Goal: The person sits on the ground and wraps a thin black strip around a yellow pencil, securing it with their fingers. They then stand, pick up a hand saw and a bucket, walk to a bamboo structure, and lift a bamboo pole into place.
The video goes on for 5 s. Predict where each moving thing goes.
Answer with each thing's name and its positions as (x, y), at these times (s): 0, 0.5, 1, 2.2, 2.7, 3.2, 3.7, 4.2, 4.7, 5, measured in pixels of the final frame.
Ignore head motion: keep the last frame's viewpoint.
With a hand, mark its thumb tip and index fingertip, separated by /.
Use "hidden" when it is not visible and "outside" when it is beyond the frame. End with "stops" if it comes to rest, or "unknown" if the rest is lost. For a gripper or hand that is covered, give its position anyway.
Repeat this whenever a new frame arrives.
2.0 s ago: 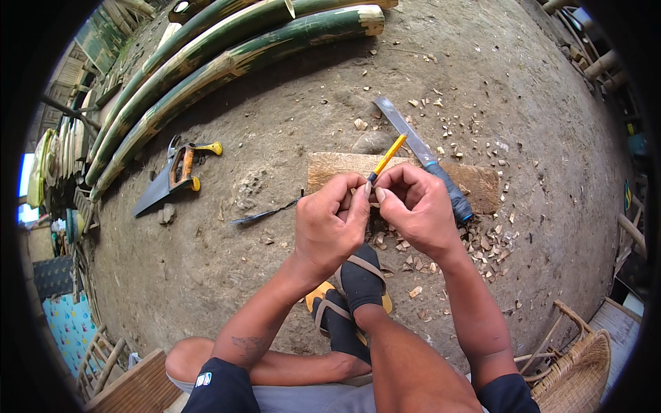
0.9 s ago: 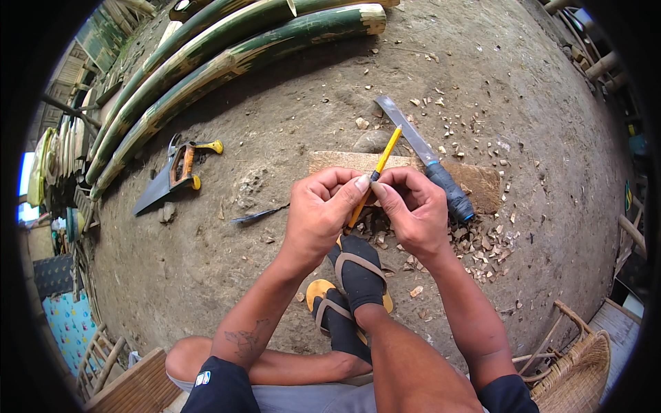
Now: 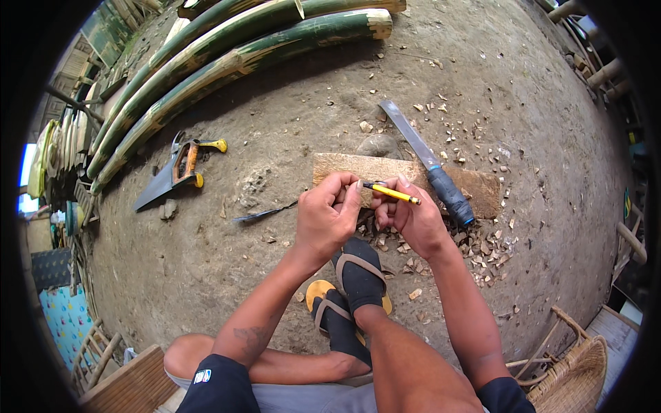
yellow pencil: (380, 189) (368, 197) (357, 197) (290, 206) stops
long black plastic strip: (266, 213) (266, 213) (266, 213) (264, 218) (300, 230) (290, 242) (289, 228) (297, 234) (263, 231) (272, 234)
thin black tying strip: hidden hidden hidden hidden hidden hidden hidden hidden (414, 168) (386, 186)
left hand: (358, 186)/(356, 187) (336, 190)/(335, 185) (265, 208)/(255, 204) (248, 200)/(254, 198) (310, 233)/(311, 212) (302, 232)/(311, 223) (305, 231)/(310, 220) (296, 231)/(298, 222) (234, 218)/(239, 218) (244, 207)/(240, 201)
right hand: (391, 183)/(379, 190) (368, 204)/(381, 210) (368, 187)/(390, 196) (304, 258)/(310, 254) (320, 231)/(317, 203) (313, 221)/(317, 217) (317, 224)/(319, 220) (325, 213)/(327, 212) (415, 160)/(417, 165) (389, 183)/(399, 188)

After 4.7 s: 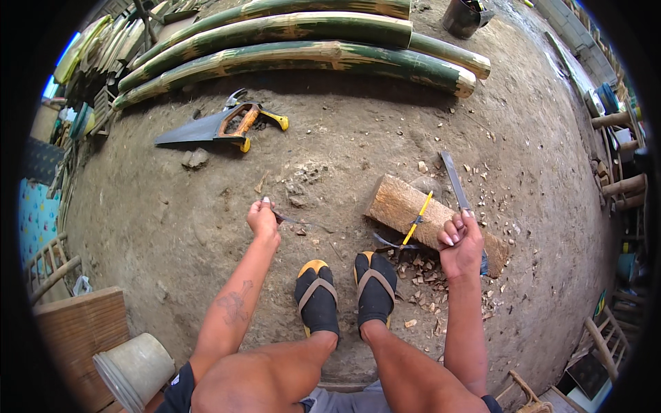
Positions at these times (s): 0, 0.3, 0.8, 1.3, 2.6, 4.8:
yellow pencil: (417, 220) (417, 220) (403, 225) (377, 224) (386, 234) (372, 243)
long black plastic strip: (292, 220) (306, 227) (299, 219) stops
thin black tying strip: (462, 218) (438, 224) (390, 235) (383, 236) (391, 243) (373, 254)
left hand: (267, 196)/(270, 198) (285, 191)/(282, 182) (385, 230)/(386, 223) (373, 231)/(377, 225) (384, 241)/(388, 232) (373, 235)/(371, 245)
right hand: (464, 212)/(464, 216) (431, 222)/(435, 229) (392, 238)/(392, 241) (394, 241)/(391, 236) (392, 246)/(393, 236) (374, 273)/(379, 271)

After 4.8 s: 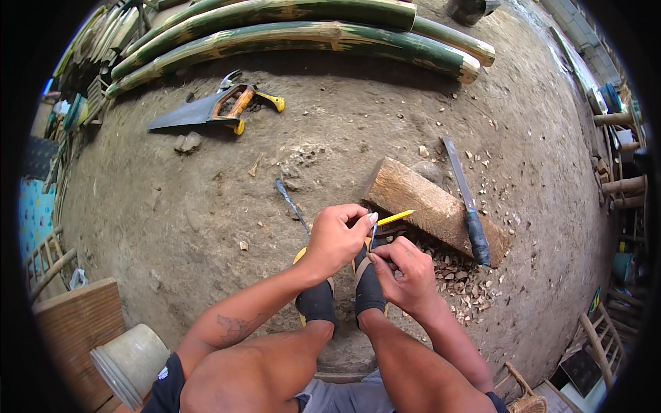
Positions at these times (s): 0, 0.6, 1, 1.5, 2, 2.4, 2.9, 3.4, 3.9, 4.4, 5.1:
yellow pencil: (376, 224) (382, 246) (376, 220) (375, 214) (378, 213) (374, 213) (376, 245) (370, 222) (374, 249) (378, 230) (377, 256)
thin black tying strip: (373, 236) (381, 233) (378, 230) (378, 230) (377, 225) (375, 220) (373, 239) (369, 231) (370, 242) (376, 237) (377, 244)
left hand: (373, 216)/(370, 227) (377, 238)/(369, 248) (373, 213)/(365, 220) (373, 208)/(371, 216) (373, 213)/(365, 214) (369, 212)/(365, 213) (372, 237)/(365, 251) (366, 216)/(362, 225) (370, 241)/(361, 253) (374, 222)/(372, 230) (370, 246)/(366, 258)
right hand: (373, 257)/(379, 255) (388, 220)/(387, 219) (383, 248)/(392, 248) (399, 228)/(379, 229) (373, 245)/(368, 240) (383, 224)/(373, 234) (376, 229)/(376, 230) (369, 250)/(372, 255) (370, 230)/(374, 231) (377, 249)/(373, 250) (386, 233)/(383, 228)

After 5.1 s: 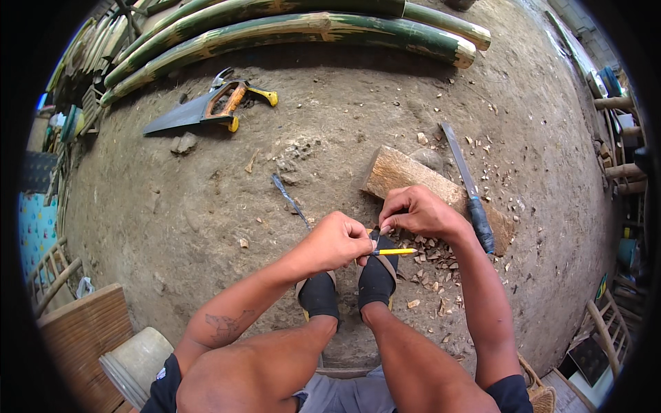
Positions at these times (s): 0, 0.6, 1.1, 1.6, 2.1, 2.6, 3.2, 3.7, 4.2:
yellow pencil: (377, 252) (376, 241) (374, 238) (375, 232) (372, 263) (375, 267) (382, 261) (379, 250) (380, 242)
thin black tying strip: (377, 240) (375, 243) (372, 238) (373, 239) (372, 255) (377, 254) (367, 253) (378, 249) (377, 243)
left hand: (370, 243)/(366, 255) (370, 233)/(365, 247) (374, 234)/(369, 246) (370, 225)/(366, 239) (367, 256)/(362, 258) (369, 267)/(370, 262) (366, 259)/(368, 250) (374, 250)/(375, 252) (374, 240)/(377, 242)
right hand: (386, 228)/(382, 223) (380, 247)/(377, 251) (379, 238)/(382, 233) (379, 256)/(377, 255) (384, 243)/(384, 243) (398, 228)/(389, 222) (375, 258)/(374, 243) (385, 243)/(388, 241) (388, 249)/(394, 242)

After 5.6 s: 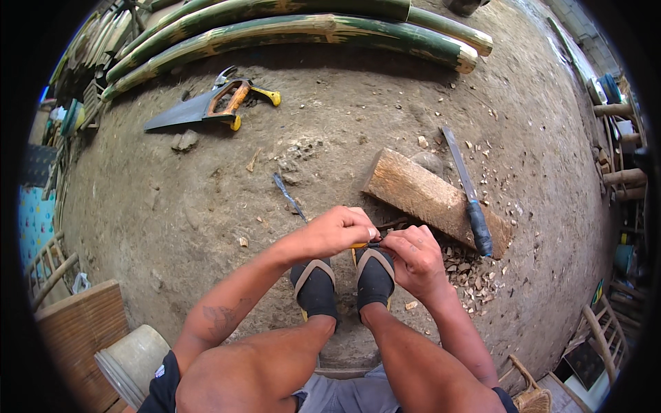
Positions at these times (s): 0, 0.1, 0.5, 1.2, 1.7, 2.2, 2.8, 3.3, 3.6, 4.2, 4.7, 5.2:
thin black tying strip: (375, 244) (372, 246) (374, 244) (382, 242) (381, 248) (378, 243) (374, 242) (373, 244) (369, 245) (359, 242) (357, 240) (363, 240)
left hand: (377, 234)/(375, 237) (378, 221)/(373, 236) (372, 244)/(362, 240) (382, 234)/(387, 241) (377, 240)/(382, 244) (377, 243)/(379, 245) (363, 247)/(369, 237) (358, 253)/(363, 245) (356, 252)/(359, 245) (346, 250)/(350, 245) (346, 248)/(346, 242) (352, 229)/(356, 235)
right hand: (387, 250)/(385, 245) (388, 252)/(383, 246) (385, 252)/(384, 247) (386, 251)/(388, 242) (390, 239)/(388, 233) (388, 233)/(383, 233) (383, 244)/(382, 229) (382, 246)/(379, 231) (379, 250)/(379, 240) (366, 242)/(363, 232) (368, 242)/(362, 228) (376, 256)/(371, 227)

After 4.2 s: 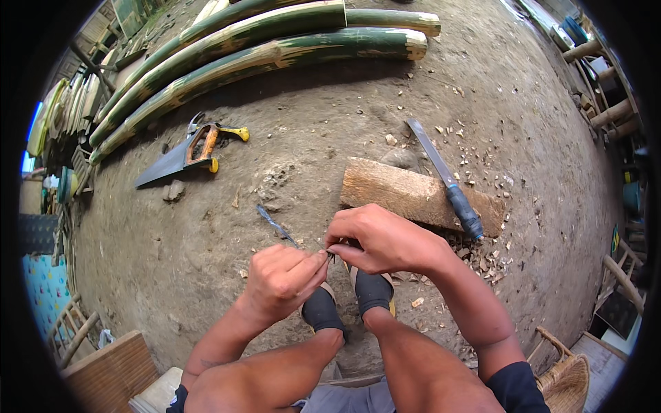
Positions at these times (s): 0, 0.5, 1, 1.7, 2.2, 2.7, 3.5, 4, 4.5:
yellow pencil: (332, 255) (333, 248) (328, 256) (334, 253) (351, 238) (346, 253) (346, 219) (335, 255) (336, 265)
thin black tying strip: (332, 255) (328, 253) (328, 254) (335, 250) (351, 239) (346, 254) (347, 225) (334, 257) (334, 260)
left hand: (322, 264)/(323, 259) (320, 263)/(319, 257) (316, 245)/(324, 250) (321, 245)/(329, 246) (333, 248)/(335, 250) (336, 250)/(332, 251) (329, 228)/(326, 231) (335, 250)/(337, 256) (331, 267)/(332, 273)
right hand: (338, 253)/(334, 245) (337, 253)/(329, 242) (343, 265)/(329, 240) (341, 255)/(338, 238) (356, 228)/(365, 229) (359, 241)/(364, 252) (364, 227)/(367, 223) (341, 265)/(340, 255) (339, 255)/(338, 251)

